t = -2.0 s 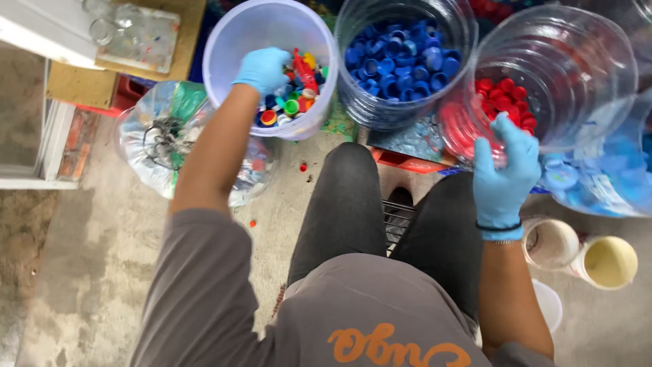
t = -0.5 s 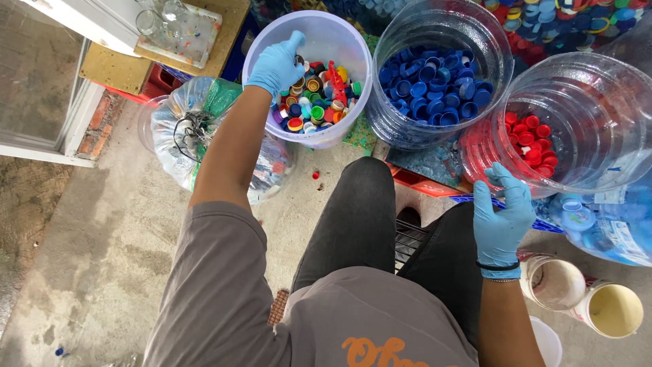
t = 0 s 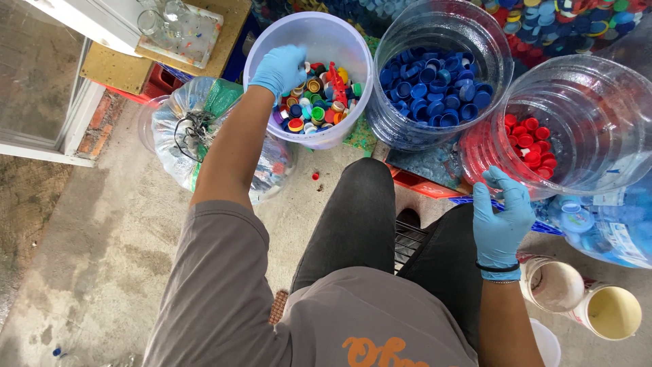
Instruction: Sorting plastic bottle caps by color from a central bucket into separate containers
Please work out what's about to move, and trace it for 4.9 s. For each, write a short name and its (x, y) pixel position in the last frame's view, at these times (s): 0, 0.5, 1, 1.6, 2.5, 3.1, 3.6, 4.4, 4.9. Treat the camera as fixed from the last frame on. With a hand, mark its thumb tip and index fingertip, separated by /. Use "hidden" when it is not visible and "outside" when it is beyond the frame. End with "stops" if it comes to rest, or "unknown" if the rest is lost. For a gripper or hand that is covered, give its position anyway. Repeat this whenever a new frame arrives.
red bottle cap: hidden hidden hidden hidden (317, 65) (474, 142) hidden hidden hidden
left hand: (300, 68)/(296, 63) (303, 69)/(301, 62) (289, 101)/(294, 77) (301, 93)/(296, 86) (319, 71)/(313, 62) (478, 150)/(471, 127) (351, 55)/(359, 46) (309, 88)/(317, 68) (311, 89)/(313, 80)
right hand: (482, 182)/(495, 169) (481, 183)/(490, 171) (477, 184)/(487, 172) (477, 185)/(485, 174) (472, 181)/(481, 169) (459, 152)/(488, 134) (571, 152)/(612, 130) (520, 167)/(540, 148) (512, 170)/(531, 150)

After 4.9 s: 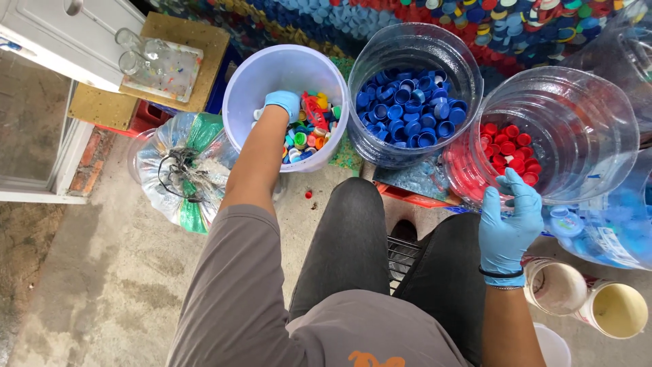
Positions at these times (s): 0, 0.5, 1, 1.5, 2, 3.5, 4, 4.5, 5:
red bottle cap: hidden hidden hidden (289, 101) (419, 180) hidden hidden hidden hidden
red bottle cap: hidden hidden hidden hidden hidden hidden hidden (295, 104) (463, 177)
left hand: (295, 117)/(297, 108) (297, 109)/(298, 96) (282, 113)/(284, 112) (290, 105)/(293, 93) (423, 191)/(421, 168) (274, 125)/(286, 106) (275, 119)/(285, 111) (287, 100)/(296, 80) (461, 175)/(480, 144)
right hand: (495, 190)/(511, 171) (501, 192)/(515, 175) (495, 194)/(509, 177) (461, 191)/(475, 174) (410, 191)/(424, 169) (496, 190)/(504, 173) (496, 192)/(503, 176) (466, 189)/(474, 174) (449, 179)/(471, 163)

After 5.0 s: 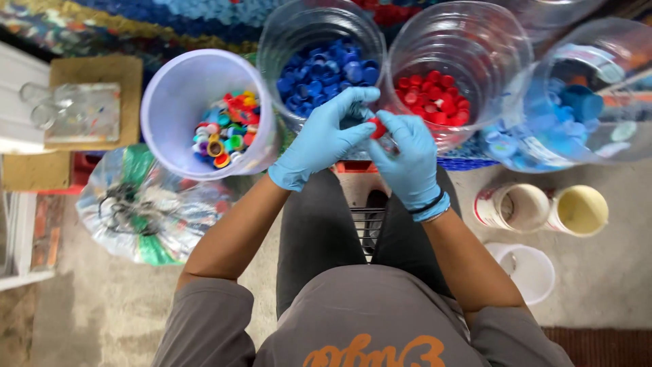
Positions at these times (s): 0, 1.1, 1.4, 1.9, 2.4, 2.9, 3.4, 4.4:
left hand: (372, 126)/(378, 92) (222, 126)/(215, 122) (224, 136)/(234, 127) (234, 140)/(230, 133) (236, 145)/(225, 128) (282, 125)/(280, 103) (401, 119)/(399, 127) (193, 127)/(192, 116)
right hand: (367, 133)/(379, 112) (414, 127)/(417, 106) (412, 127)/(414, 106) (413, 131)/(417, 111) (412, 133)/(416, 114) (355, 152)/(360, 125) (383, 131)/(399, 107) (562, 112)/(588, 99)

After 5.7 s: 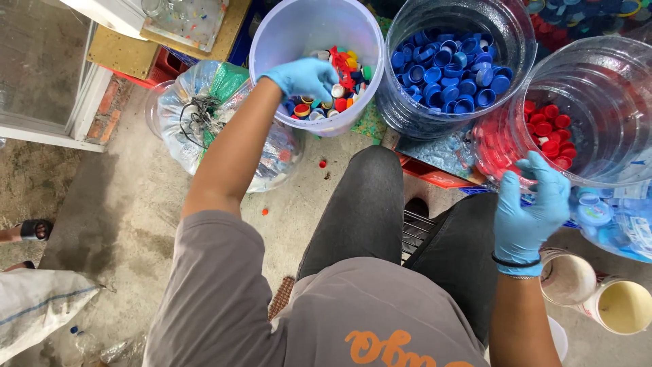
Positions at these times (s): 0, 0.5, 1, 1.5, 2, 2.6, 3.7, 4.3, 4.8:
left hand: (326, 99)/(334, 89) (406, 116)/(415, 76) (330, 90)/(329, 92) (320, 117)/(326, 121) (317, 103)/(320, 103) (318, 98)/(320, 99) (548, 150)/(557, 139) (306, 77)/(301, 73) (324, 91)/(319, 87)
right hand: (513, 171)/(531, 153) (388, 128)/(410, 96) (445, 82)/(470, 53) (472, 118)/(485, 98) (467, 131)/(473, 113) (458, 133)/(467, 116) (634, 168)/(651, 174) outside (583, 185)/(601, 169)

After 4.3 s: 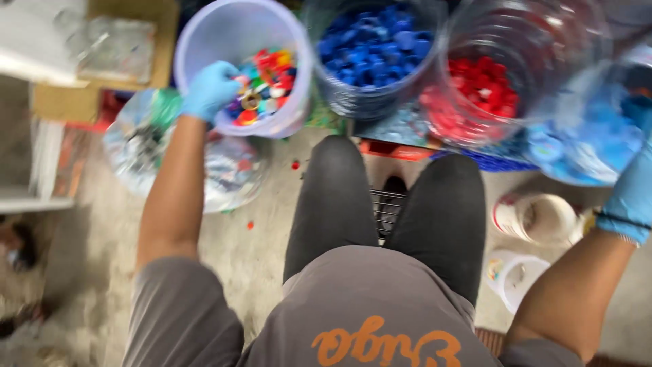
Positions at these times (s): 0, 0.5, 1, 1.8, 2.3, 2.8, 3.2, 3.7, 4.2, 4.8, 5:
dark blue bottle cap: hidden hidden hidden hidden (248, 85) (335, 89) hidden hidden hidden hidden hidden
left hand: (246, 85)/(241, 82) (269, 94)/(265, 92) (268, 105)/(268, 101) (277, 105)/(273, 102) (250, 97)/(250, 80) (342, 101)/(332, 82) (285, 52)/(289, 48) (246, 93)/(246, 85) (245, 87)/(246, 82) (252, 84)/(250, 78) (249, 68)/(250, 69)
right hand: (641, 118)/(633, 128) (522, 127)/(533, 109) (494, 134)/(501, 118) (484, 138)/(493, 121) (450, 134)/(452, 119) (333, 110)/(341, 70) (370, 57)/(378, 17) (407, 113)/(406, 92) (401, 133)/(403, 113) (396, 137)/(399, 116) (393, 138)/(395, 117)

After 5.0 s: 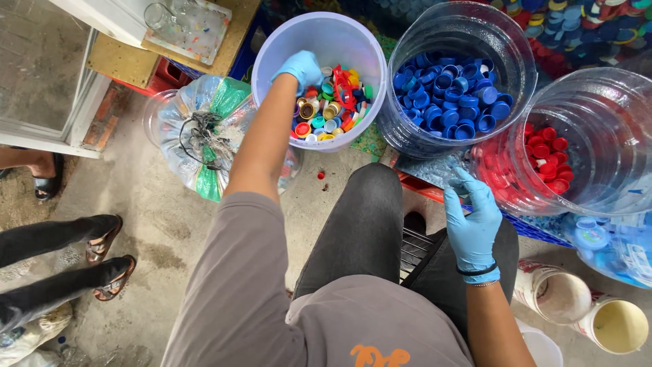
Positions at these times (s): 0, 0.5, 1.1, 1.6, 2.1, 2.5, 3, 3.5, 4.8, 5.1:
large light blue cap: hidden (315, 75) (332, 90) (405, 94) outside outside hidden hidden hidden hidden
left hand: (314, 77)/(313, 78) (295, 70)/(304, 57) (305, 74)/(305, 64) (369, 72)/(371, 61) (349, 65)/(355, 55) (324, 112)/(326, 106) (319, 118)/(320, 111) (342, 113)/(323, 104) (522, 198)/(523, 204) (512, 169)/(505, 171)
right hand: (449, 188)/(458, 169) (415, 171)/(424, 145) (335, 121)/(358, 63) (387, 107)/(417, 65) outside outside (608, 211)/(633, 194) (562, 208)/(585, 189) (504, 197)/(547, 176) outside

